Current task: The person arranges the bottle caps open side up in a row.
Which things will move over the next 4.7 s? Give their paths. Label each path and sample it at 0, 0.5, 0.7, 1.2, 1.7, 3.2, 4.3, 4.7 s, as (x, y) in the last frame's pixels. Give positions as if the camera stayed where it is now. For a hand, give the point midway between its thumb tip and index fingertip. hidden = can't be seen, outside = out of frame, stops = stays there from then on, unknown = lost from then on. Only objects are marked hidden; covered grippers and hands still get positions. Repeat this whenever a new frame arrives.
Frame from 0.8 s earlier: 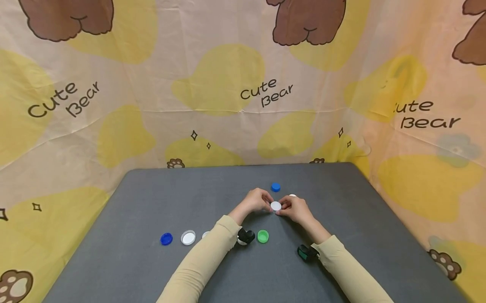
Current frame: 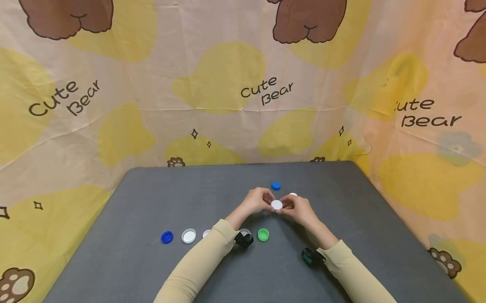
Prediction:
white bottle cap with clear rim: (276, 205) (278, 212) (279, 216) (279, 222) (281, 223) (283, 225) (282, 228) (282, 230)
left hand: (272, 206) (274, 214) (275, 218) (275, 224) (277, 224) (280, 225) (279, 231) (278, 232)
right hand: (275, 208) (277, 216) (277, 219) (278, 227) (281, 225) (284, 225) (282, 232) (283, 233)

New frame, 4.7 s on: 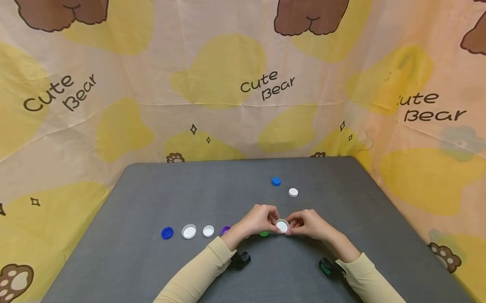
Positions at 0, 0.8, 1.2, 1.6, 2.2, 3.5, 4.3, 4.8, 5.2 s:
small white bottle cap: (293, 192) (293, 192) (293, 192) (293, 192) (293, 192) (294, 192) (295, 191) (295, 196) (295, 202)
left hand: (277, 228) (277, 230) (277, 230) (277, 227) (284, 203) (290, 194) (291, 192) (292, 198) (293, 206)
right hand: (282, 230) (284, 230) (284, 231) (286, 227) (297, 205) (293, 194) (294, 194) (295, 200) (295, 207)

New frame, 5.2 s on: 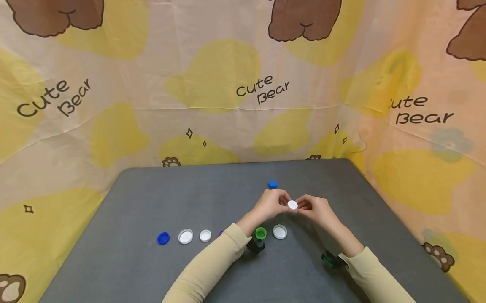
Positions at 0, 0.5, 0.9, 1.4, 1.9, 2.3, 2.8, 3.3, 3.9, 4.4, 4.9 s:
small white bottle cap: (292, 205) (293, 214) (295, 220) (297, 222) (300, 222) (301, 222) (301, 222) (299, 222) (300, 225) (300, 228) (299, 229)
left hand: (290, 208) (290, 216) (292, 223) (294, 225) (295, 222) (297, 222) (298, 224) (297, 225) (297, 228) stops
right hand: (292, 209) (292, 218) (295, 224) (297, 224) (299, 222) (301, 223) (300, 221) (299, 224) (300, 228) stops

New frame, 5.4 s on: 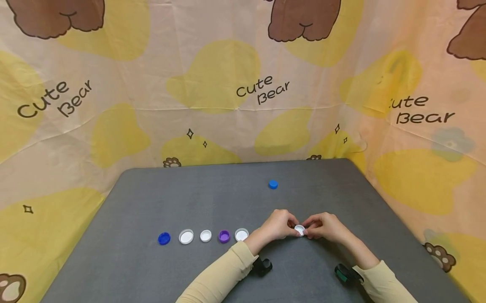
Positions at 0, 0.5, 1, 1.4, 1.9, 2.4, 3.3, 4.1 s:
light blue bottle cap: (273, 184) (273, 184) (273, 184) (273, 184) (274, 184) (274, 183) (277, 183) (282, 196)
left hand: (298, 232) (289, 213) (278, 191) (272, 186) (268, 185) (269, 187) (273, 185) (278, 198)
right hand: (300, 230) (298, 210) (288, 192) (285, 186) (278, 185) (272, 186) (275, 186) (279, 199)

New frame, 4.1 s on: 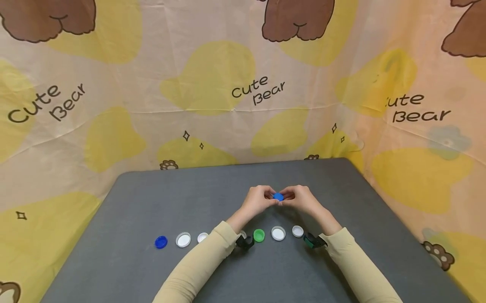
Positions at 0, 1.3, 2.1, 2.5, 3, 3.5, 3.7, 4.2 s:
light blue bottle cap: (279, 197) (278, 214) (275, 216) (275, 217) (278, 217) (287, 215) (290, 216) (302, 218)
left hand: (275, 199) (275, 217) (271, 218) (273, 217) (276, 219) (284, 218) (289, 218) (300, 221)
right hand: (276, 200) (275, 217) (275, 217) (275, 217) (277, 214) (286, 218) (291, 219) (302, 221)

